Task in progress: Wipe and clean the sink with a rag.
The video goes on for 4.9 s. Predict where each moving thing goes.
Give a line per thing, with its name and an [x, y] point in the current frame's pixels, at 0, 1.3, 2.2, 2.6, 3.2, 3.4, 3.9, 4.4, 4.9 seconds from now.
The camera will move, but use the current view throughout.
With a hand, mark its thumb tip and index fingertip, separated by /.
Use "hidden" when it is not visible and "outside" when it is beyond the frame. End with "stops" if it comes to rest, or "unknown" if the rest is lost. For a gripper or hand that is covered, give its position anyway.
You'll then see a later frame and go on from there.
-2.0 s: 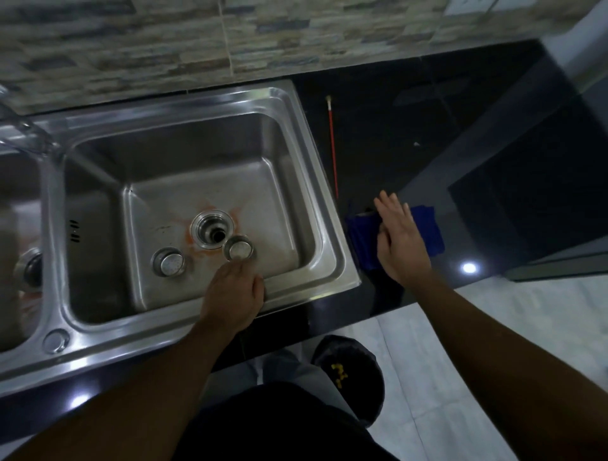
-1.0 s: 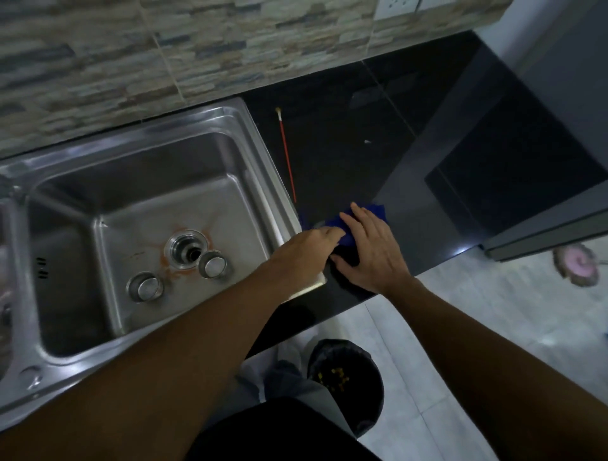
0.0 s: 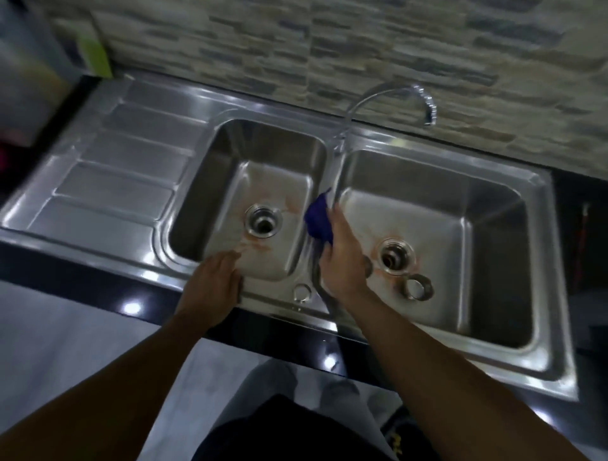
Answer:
blue rag: [319, 219] [314, 192] [330, 161] [303, 136] [297, 130] [303, 132] [186, 153] [197, 136] [165, 233]
left hand: [237, 272]/[235, 260] [239, 262]/[240, 251] [197, 184]/[197, 163] [190, 179]/[191, 160] [182, 179]/[183, 159] [179, 178]/[182, 161] [135, 201]/[134, 180] [132, 200]/[130, 178] [123, 224]/[115, 208]
right hand: [328, 244]/[332, 206] [318, 207]/[314, 183] [319, 172]/[325, 144] [287, 134]/[299, 116] [293, 144]/[291, 114] [289, 137]/[294, 119] [191, 173]/[187, 153] [204, 157]/[198, 137] [189, 249]/[165, 233]

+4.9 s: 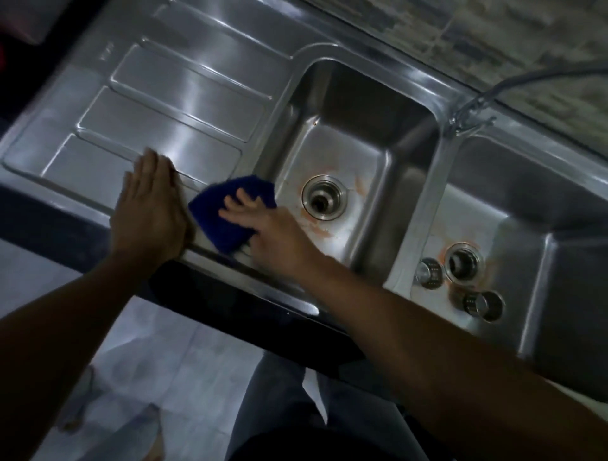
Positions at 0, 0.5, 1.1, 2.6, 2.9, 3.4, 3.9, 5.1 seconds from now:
blue rag: [231, 211] [368, 302] [282, 276] [347, 151] [364, 158] [302, 155] [294, 177] [333, 168]
left hand: [177, 190]/[163, 164] [262, 254]/[251, 218] [267, 180]/[251, 145] [272, 126]/[268, 93] stops
right hand: [259, 236]/[230, 211] [386, 325]/[370, 306] [305, 288]/[288, 269] [336, 160]/[356, 145] [344, 165]/[371, 156] [280, 184]/[293, 158] [280, 195]/[295, 166] [318, 164]/[336, 145]

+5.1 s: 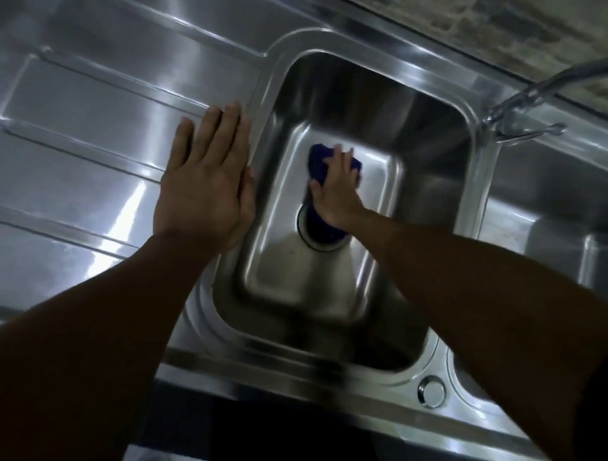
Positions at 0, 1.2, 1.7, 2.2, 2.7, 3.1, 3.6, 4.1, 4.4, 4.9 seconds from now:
blue rag: [333, 185] [366, 238] [366, 231] [351, 305] [458, 320] [506, 161] [551, 138] [592, 150] [601, 154] outside
left hand: [251, 164]/[240, 114] [251, 168]/[242, 116] [252, 168]/[242, 116] [259, 217]/[254, 170] [331, 341]/[327, 325] [352, 298]/[342, 288] [503, 225]/[506, 180] [505, 228]/[501, 185] [505, 230]/[501, 188] [516, 232]/[501, 193]
right hand: [314, 182]/[333, 155] [350, 260]/[368, 226] [351, 246]/[363, 218] [353, 321]/[347, 288] [423, 340]/[464, 301] [489, 178]/[515, 150] [541, 180]/[565, 128] [563, 180]/[602, 132] [581, 185]/[606, 138] outside

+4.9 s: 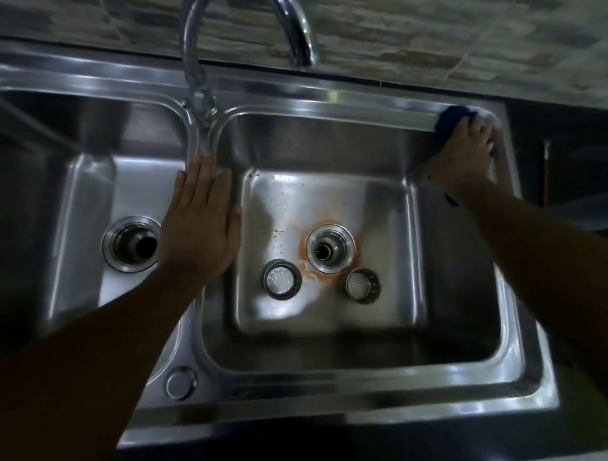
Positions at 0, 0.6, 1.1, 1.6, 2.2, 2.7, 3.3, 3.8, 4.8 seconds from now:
blue rag: [462, 129] [483, 242] [475, 215] [476, 340] [204, 331] [227, 273] [256, 180] [402, 194] [378, 199]
left hand: [236, 203]/[224, 171] [262, 263]/[263, 234] [330, 365]/[320, 336] [312, 362]/[313, 325] [119, 399]/[116, 355] [148, 288]/[146, 248] [221, 207]/[213, 170] stops
right hand: [428, 170]/[470, 119] [482, 272]/[502, 235] [470, 250]/[486, 209] [485, 360]/[480, 321] [205, 368]/[214, 321] [234, 287]/[231, 253] [233, 208]/[238, 177] [390, 217]/[397, 196] [358, 201]/[374, 181]

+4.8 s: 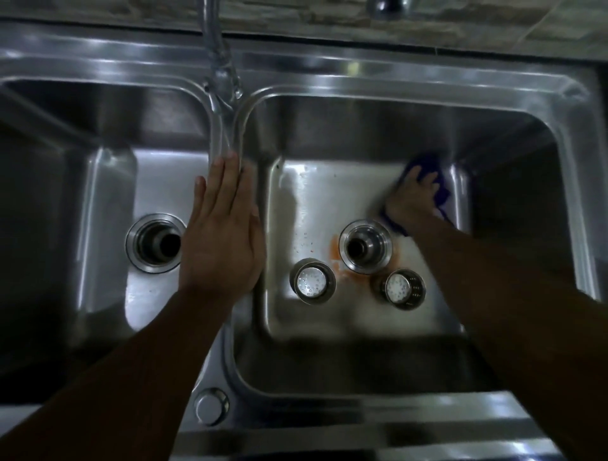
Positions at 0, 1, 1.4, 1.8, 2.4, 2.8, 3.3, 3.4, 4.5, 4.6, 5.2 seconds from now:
blue rag: [421, 190] [422, 205] [441, 212] [448, 189] [411, 310] [432, 276] [443, 321] [449, 325] [463, 304] [467, 305] [438, 300]
metal sink strainer cup: [404, 289] [404, 289] [404, 289] [412, 294] [378, 325] [383, 325] [414, 296] [427, 286] [418, 197] [418, 196] [410, 196]
metal sink strainer cup: [313, 280] [313, 280] [313, 280] [313, 280] [313, 280] [313, 280] [313, 280] [313, 280] hidden hidden [325, 280]
left hand: [250, 209]/[241, 165] [254, 210]/[243, 164] [379, 286]/[380, 245] [415, 313]/[420, 268] [393, 350]/[384, 290] [392, 352]/[388, 292] [430, 313]/[412, 266] [446, 304]/[434, 267] [431, 217]/[415, 173] [429, 216]/[417, 171] [363, 292]/[327, 251]
right hand: [398, 192]/[416, 169] [412, 235]/[407, 206] [440, 235]/[432, 203] [437, 216]/[434, 182] [442, 323]/[406, 324] [436, 305]/[415, 267] [449, 320]/[427, 277] [451, 324]/[427, 281] [462, 302]/[449, 262] [460, 298]/[452, 266] [425, 306]/[421, 272]

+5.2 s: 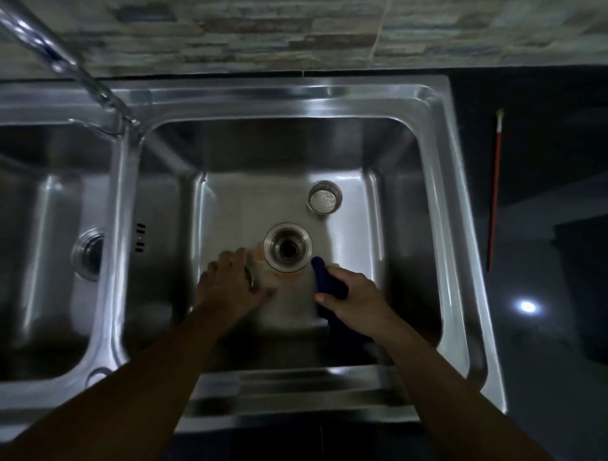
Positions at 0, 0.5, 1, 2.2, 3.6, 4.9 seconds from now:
blue rag: [332, 290] [271, 270] [231, 262] [292, 294] [262, 253] [262, 240]
metal sink strainer cup: [241, 278] [242, 262] [214, 253] [234, 193] [199, 199] [199, 199]
left hand: [272, 287]/[245, 253] [242, 263]/[235, 250] [205, 237]/[228, 238] [244, 210]/[221, 167] [134, 238]/[134, 207] [135, 244]/[140, 212]
right hand: [316, 295]/[319, 266] [277, 294]/[272, 254] [248, 303]/[226, 253] [295, 307]/[286, 274] [241, 268]/[242, 242] [246, 261]/[239, 239]

